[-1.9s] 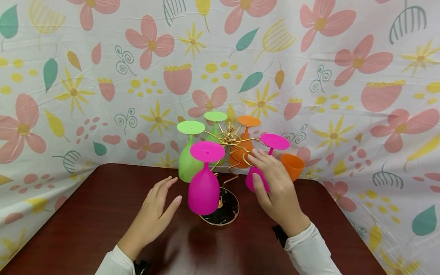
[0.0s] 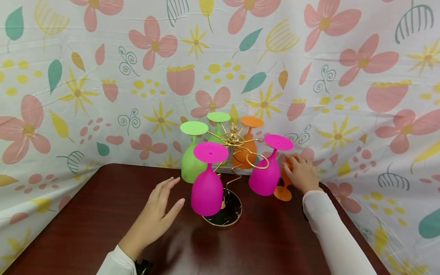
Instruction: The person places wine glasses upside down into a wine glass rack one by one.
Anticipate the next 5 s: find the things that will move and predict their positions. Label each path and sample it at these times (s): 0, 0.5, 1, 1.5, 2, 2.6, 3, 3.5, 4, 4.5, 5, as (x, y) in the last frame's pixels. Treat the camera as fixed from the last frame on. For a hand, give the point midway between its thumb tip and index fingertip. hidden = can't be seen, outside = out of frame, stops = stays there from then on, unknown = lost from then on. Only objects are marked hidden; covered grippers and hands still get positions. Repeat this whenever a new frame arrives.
orange plastic wine glass: (287, 176) (289, 181) (291, 189) (286, 200) (274, 208) (263, 218) (256, 226) (251, 230) (246, 232) (245, 235) (246, 236)
right hand: (292, 160) (294, 162) (298, 167) (297, 178) (289, 188) (277, 205) (266, 218) (257, 225) (250, 225) stops

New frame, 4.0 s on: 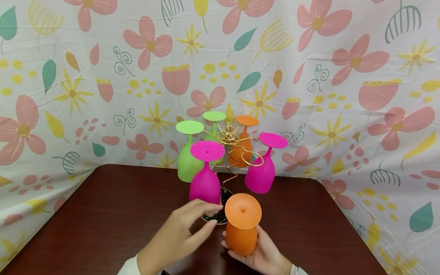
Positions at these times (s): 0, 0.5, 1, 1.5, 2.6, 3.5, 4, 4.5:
orange plastic wine glass: (242, 229) (241, 232) (241, 233) (243, 230) (234, 202) (236, 188) (239, 187) (241, 187)
left hand: (225, 216) (243, 210) (252, 218) (253, 214) (246, 183) (245, 163) (248, 161) (252, 161)
right hand: (246, 223) (244, 222) (244, 222) (246, 221) (252, 214) (262, 215) (265, 215) (267, 215)

